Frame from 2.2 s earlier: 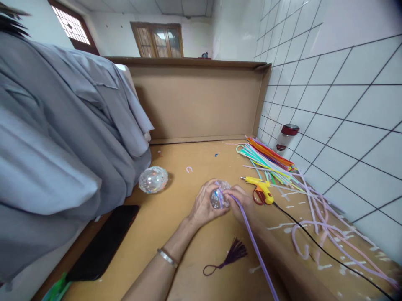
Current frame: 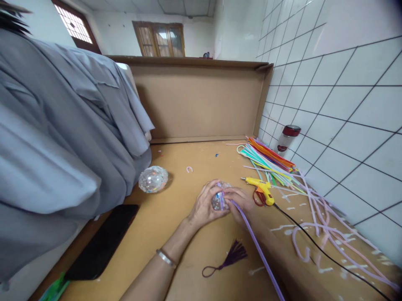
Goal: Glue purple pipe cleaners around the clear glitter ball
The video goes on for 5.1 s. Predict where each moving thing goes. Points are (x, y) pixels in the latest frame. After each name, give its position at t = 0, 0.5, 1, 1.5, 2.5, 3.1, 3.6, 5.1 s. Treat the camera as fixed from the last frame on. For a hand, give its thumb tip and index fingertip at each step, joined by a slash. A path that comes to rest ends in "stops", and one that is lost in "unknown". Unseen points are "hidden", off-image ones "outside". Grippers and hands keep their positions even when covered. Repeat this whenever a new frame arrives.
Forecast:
long purple pipe cleaner: (258, 246) (258, 245) (270, 243) (267, 245) (264, 247) (265, 243) (259, 243) (240, 252)
yellow hot glue gun: (262, 187) (262, 187) (262, 187) (262, 187) (262, 187) (262, 187) (262, 187) (248, 182)
left hand: (228, 211)/(223, 190) (228, 210)/(221, 189) (229, 211)/(224, 189) (230, 212)/(224, 191) (231, 214)/(225, 191) (230, 215)/(227, 192) (228, 211)/(221, 188) (224, 204)/(218, 183)
right hand: (228, 198)/(221, 200) (227, 199)/(220, 199) (227, 197)/(223, 198) (228, 200)/(224, 200) (229, 202)/(225, 204) (231, 199)/(227, 201) (235, 199)/(231, 200) (249, 190)/(253, 189)

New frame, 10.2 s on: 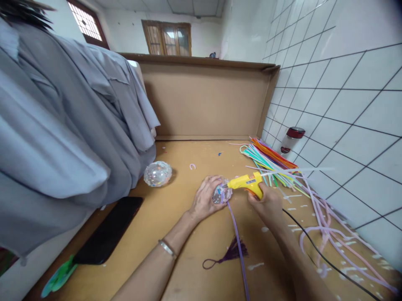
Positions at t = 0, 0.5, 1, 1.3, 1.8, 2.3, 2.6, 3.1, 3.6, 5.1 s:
long purple pipe cleaner: (239, 246) (239, 246) (239, 246) (239, 246) (239, 246) (239, 246) (239, 246) (239, 246) (239, 246) (258, 259)
yellow hot glue gun: (249, 182) (248, 183) (249, 183) (249, 183) (249, 182) (249, 182) (249, 182) (250, 181) (263, 176) (263, 187)
left hand: (226, 202)/(223, 181) (227, 202)/(223, 182) (226, 203)/(224, 182) (226, 203)/(224, 182) (226, 202)/(224, 182) (226, 202)/(224, 182) (227, 203)/(224, 182) (227, 203)/(224, 181) (227, 202)/(223, 181) (224, 197)/(215, 176)
right hand: (251, 191)/(253, 193) (249, 193)/(254, 198) (249, 192)/(253, 197) (250, 192)/(255, 197) (250, 192)/(255, 197) (250, 192)/(255, 197) (250, 191)/(257, 197) (250, 191)/(257, 197) (257, 183)/(262, 188) (236, 205)/(237, 209)

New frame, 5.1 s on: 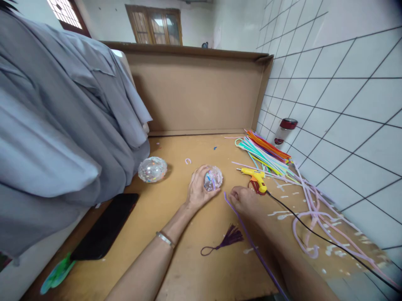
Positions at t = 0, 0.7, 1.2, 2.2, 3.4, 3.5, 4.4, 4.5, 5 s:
clear glitter ball with purple trim: (213, 179) (218, 184) (220, 185) stops
long purple pipe cleaner: (252, 242) (254, 231) (298, 208) (251, 236) (265, 232) (265, 232) (271, 233) stops
left hand: (219, 188)/(210, 169) (224, 194)/(216, 173) (226, 197)/(219, 175) (226, 197)/(221, 176) stops
right hand: (231, 195)/(232, 200) (234, 186)/(230, 182) (234, 188)/(225, 184) (231, 189)/(226, 192) (228, 187)/(224, 192) stops

